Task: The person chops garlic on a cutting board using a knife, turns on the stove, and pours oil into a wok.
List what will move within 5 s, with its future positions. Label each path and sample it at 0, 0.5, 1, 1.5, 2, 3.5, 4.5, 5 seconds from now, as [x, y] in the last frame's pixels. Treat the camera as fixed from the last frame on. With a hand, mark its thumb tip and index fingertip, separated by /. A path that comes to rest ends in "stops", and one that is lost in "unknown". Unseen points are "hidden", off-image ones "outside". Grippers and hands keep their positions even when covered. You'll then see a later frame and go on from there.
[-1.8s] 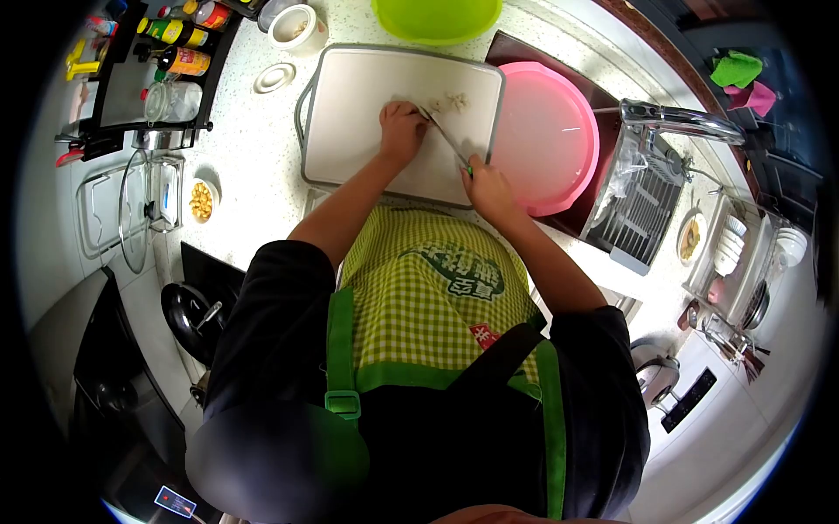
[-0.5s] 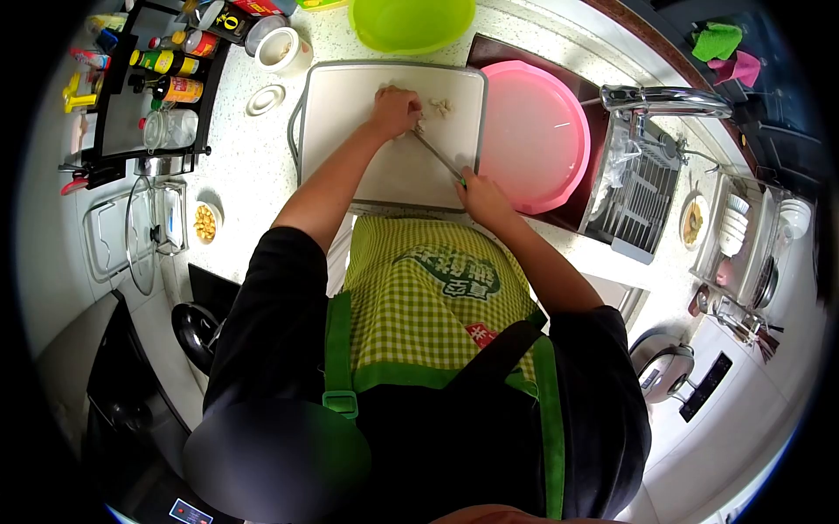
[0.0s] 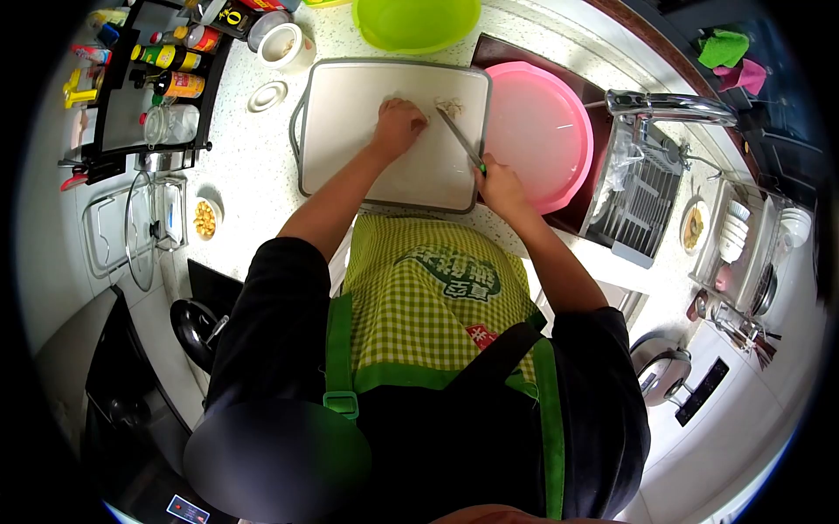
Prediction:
green-handled kitchen knife: [464, 143] [454, 147] [449, 146] [443, 141] [453, 142] [445, 137] [457, 147] [454, 150]
left hand: [420, 124]/[422, 122] [418, 127]/[418, 124] [417, 125]/[418, 123] [416, 125]/[417, 123] [403, 124]/[397, 114] [418, 124]/[421, 124] [424, 131]/[424, 126] [422, 133]/[423, 130]
right hand: [477, 170]/[486, 166] [467, 173]/[476, 170] [464, 170]/[473, 167] [456, 165]/[466, 162] [464, 170]/[474, 167] [456, 165]/[467, 163] [470, 174]/[480, 172] [469, 177]/[479, 174]

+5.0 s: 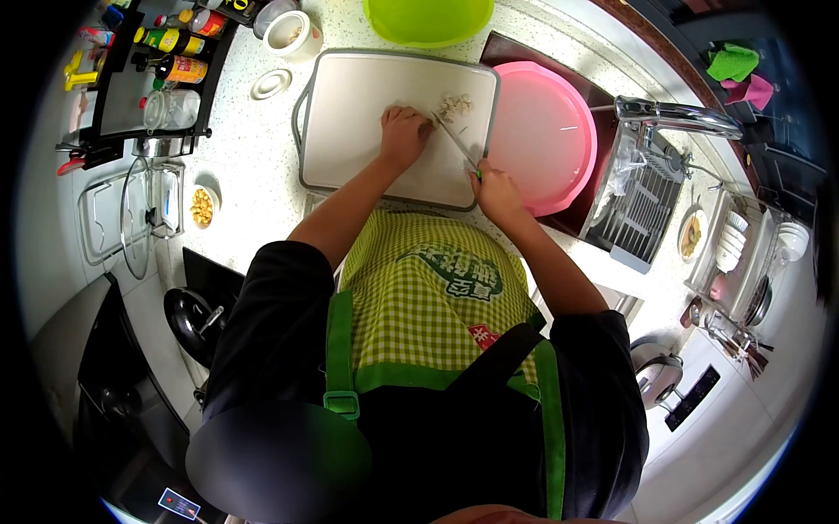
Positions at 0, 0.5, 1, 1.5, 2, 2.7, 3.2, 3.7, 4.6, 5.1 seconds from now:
peeled garlic clove: hidden hidden hidden hidden hidden [411, 91] [423, 114] hidden hidden [425, 121]
left hand: [427, 128]/[428, 125] [426, 128]/[428, 126] [425, 128]/[427, 127] [425, 128]/[428, 125] [438, 128]/[435, 118] [416, 96]/[412, 93] [423, 122]/[423, 112] [425, 121]/[432, 110] [429, 133]/[433, 110] [421, 127]/[422, 127]

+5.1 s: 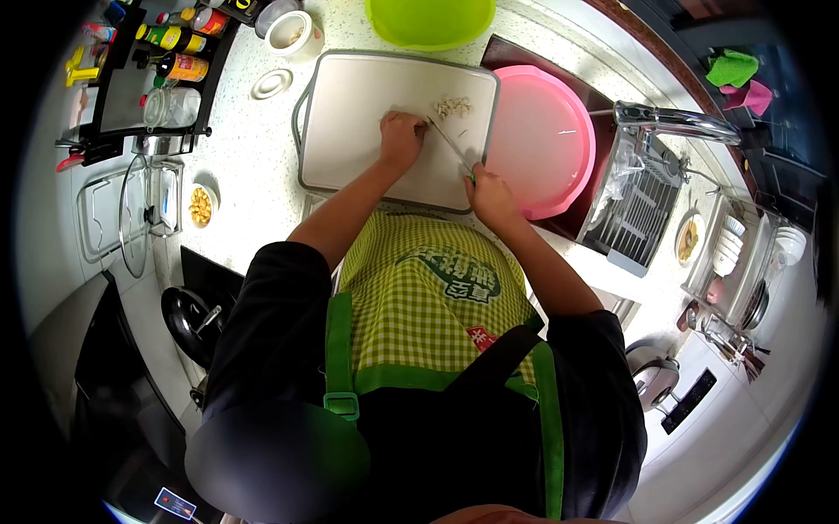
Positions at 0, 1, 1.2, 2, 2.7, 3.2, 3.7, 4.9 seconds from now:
right hand: [466, 179]/[476, 178] [456, 167]/[465, 163] [459, 167]/[468, 165] [469, 177]/[480, 175] [466, 184]/[477, 182] [465, 183]/[477, 182] [457, 174]/[466, 172] [467, 185]/[477, 182]

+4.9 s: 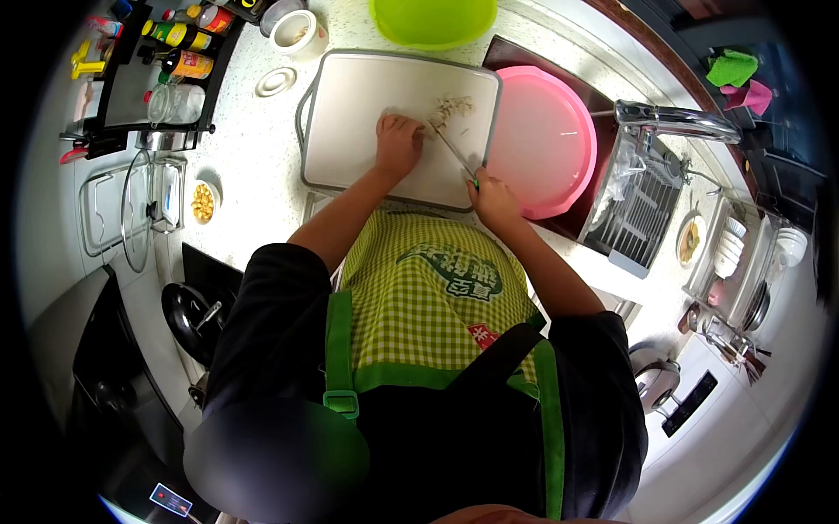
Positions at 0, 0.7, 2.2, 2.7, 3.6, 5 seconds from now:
green-handled kitchen knife: [456, 155] [451, 149] [443, 145] [436, 137] [462, 143] [441, 137]
left hand: [419, 135]/[420, 131] [418, 133]/[419, 132] [417, 136]/[418, 134] [419, 134]/[422, 136] [430, 113]/[426, 111] [419, 129]/[419, 128]
right hand: [469, 184]/[479, 181] [464, 179]/[473, 176] [455, 175]/[466, 173] [453, 166]/[464, 161] [474, 177]/[483, 176] [453, 168]/[463, 158]

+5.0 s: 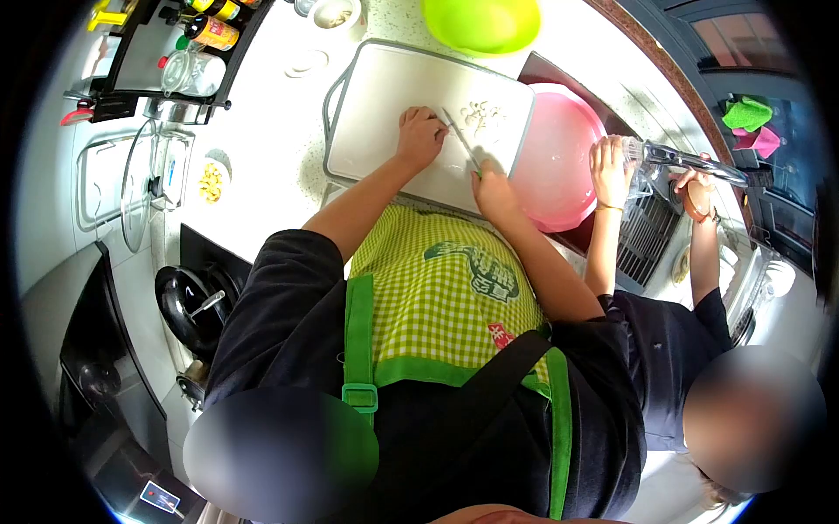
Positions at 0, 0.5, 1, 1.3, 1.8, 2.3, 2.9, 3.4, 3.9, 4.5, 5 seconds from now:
green-handled kitchen knife: [464, 143] [471, 151] [464, 141] [465, 146] [461, 137] [488, 138] [475, 145] [472, 147] [467, 141] [477, 139] [464, 142]
left hand: [443, 132]/[443, 131] [445, 132]/[445, 130] [443, 131]/[444, 129] [440, 130]/[439, 118] [430, 130]/[426, 129] [437, 132]/[432, 129] [446, 132]/[441, 126] [447, 127]/[445, 124] [447, 126]/[446, 125] [454, 130]/[458, 127] [434, 127]/[434, 123]
right hand: [473, 175]/[483, 166] [479, 183]/[490, 179] [472, 173]/[482, 166] [474, 176]/[484, 171] [470, 170]/[478, 156] [491, 169]/[499, 161] [483, 176]/[491, 174] [481, 177]/[490, 173] [478, 174]/[489, 170] [487, 173]/[495, 161] [475, 173]/[484, 166]

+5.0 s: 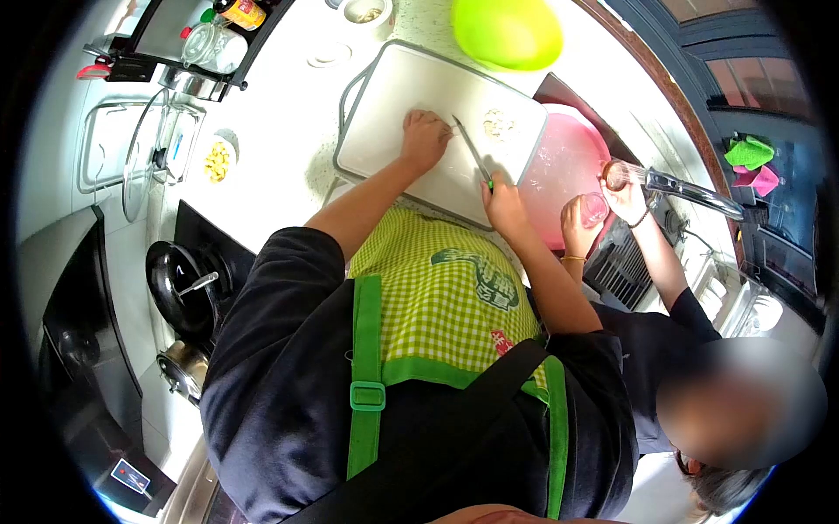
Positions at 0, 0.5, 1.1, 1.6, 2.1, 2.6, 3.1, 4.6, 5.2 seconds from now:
green-handled kitchen knife: [475, 153] [467, 141] [471, 149] [469, 149] [469, 142] [510, 155] [503, 157] [494, 156] [479, 146]
left hand: [447, 135]/[447, 132] [448, 134]/[449, 133] [448, 135]/[450, 135] [447, 134]/[450, 133] [451, 132]/[447, 135] [463, 115]/[461, 103] [482, 126]/[483, 114] [438, 83]/[440, 76] [453, 128]/[453, 125]
right hand: [482, 185]/[491, 179] [477, 168]/[487, 162] [480, 180]/[490, 171] [479, 180]/[491, 165] [478, 169]/[487, 166] [510, 188]/[519, 186] [510, 196]/[528, 180] [496, 187]/[504, 182] [483, 177]/[493, 171]

